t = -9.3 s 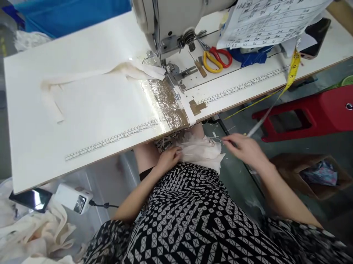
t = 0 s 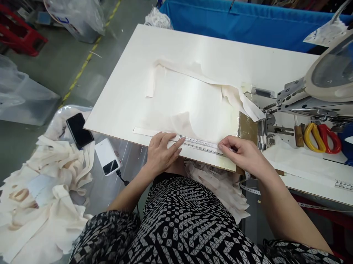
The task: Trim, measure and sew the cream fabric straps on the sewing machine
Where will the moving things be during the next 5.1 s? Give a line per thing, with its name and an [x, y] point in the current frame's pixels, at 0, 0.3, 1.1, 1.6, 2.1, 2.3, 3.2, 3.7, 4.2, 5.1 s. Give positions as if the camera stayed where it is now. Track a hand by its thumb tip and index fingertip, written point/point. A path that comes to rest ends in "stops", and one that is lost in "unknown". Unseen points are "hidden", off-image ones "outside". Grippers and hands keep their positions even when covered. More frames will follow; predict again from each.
yellow and white tape measure: [205, 144] [207, 144] [193, 142] [189, 140] [213, 150] [212, 150] [226, 152] [229, 153] [228, 152] [225, 152]
left hand: [178, 147]/[184, 138] [178, 147]/[185, 137] [173, 143]/[178, 136] [206, 158]/[216, 142] [203, 157]/[212, 146] [203, 157]/[211, 146] [226, 168]/[235, 153] [223, 167]/[233, 153] [222, 166]/[234, 153] [220, 166]/[230, 152]
right hand: [220, 146]/[220, 150] [221, 146]/[221, 151] [215, 146]/[211, 145] [211, 144]/[209, 140] [238, 153]/[236, 153] [237, 152]/[234, 152] [256, 157]/[254, 157] [265, 161]/[263, 161] [264, 161]/[261, 161] [261, 160]/[259, 160]

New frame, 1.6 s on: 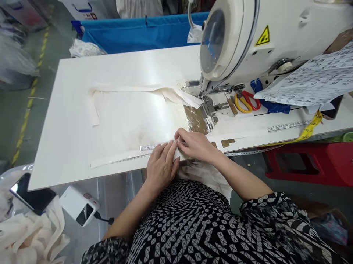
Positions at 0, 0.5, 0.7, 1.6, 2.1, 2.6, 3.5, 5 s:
yellow and white tape measure: [165, 145] [190, 143] [189, 144] [202, 140] [205, 140] [204, 139] [202, 140] [210, 155]
left hand: [179, 156]/[178, 140] [178, 156]/[180, 143] [177, 156]/[179, 143] [200, 156]/[200, 141] [198, 156]/[199, 141] [197, 156]/[199, 141] [195, 156]/[196, 141] [192, 157]/[195, 140]
right hand: [179, 141]/[177, 139] [202, 139]/[201, 139] [202, 139]/[201, 139] [216, 136]/[216, 137] [224, 136]/[224, 136] [224, 136]/[223, 137] [222, 136]/[221, 137] [240, 148]/[235, 152]

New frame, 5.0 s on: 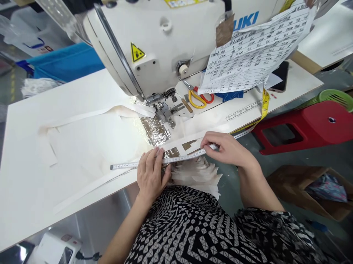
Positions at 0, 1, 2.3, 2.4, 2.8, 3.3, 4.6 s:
yellow and white tape measure: [190, 155] [248, 127] stops
cream fabric strap: [168, 146] [168, 146] [97, 124] [101, 128] [97, 132] stops
cream fabric strap: hidden hidden hidden hidden [186, 175] [188, 176] [162, 146]
left hand: [168, 164]/[163, 149] [138, 176]/[132, 162] unknown
right hand: [205, 145]/[203, 150] [213, 141]/[207, 128] [185, 117]/[175, 108] [184, 126]/[175, 118] [199, 175]/[202, 175] [191, 169]/[194, 172] [226, 121]/[216, 112]

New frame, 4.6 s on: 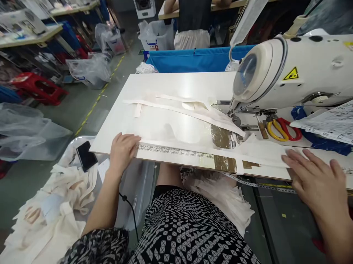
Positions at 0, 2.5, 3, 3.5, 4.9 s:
yellow and white tape measure: [265, 186] [265, 186] [265, 186] [265, 186] [225, 203]
cream fabric strap: [212, 150] [196, 150] [205, 152] [217, 153] [206, 150]
right hand: [297, 168]/[286, 152] [251, 178]/[253, 164] [252, 169]/[252, 156] [275, 171]/[272, 157] [240, 204]/[231, 197]

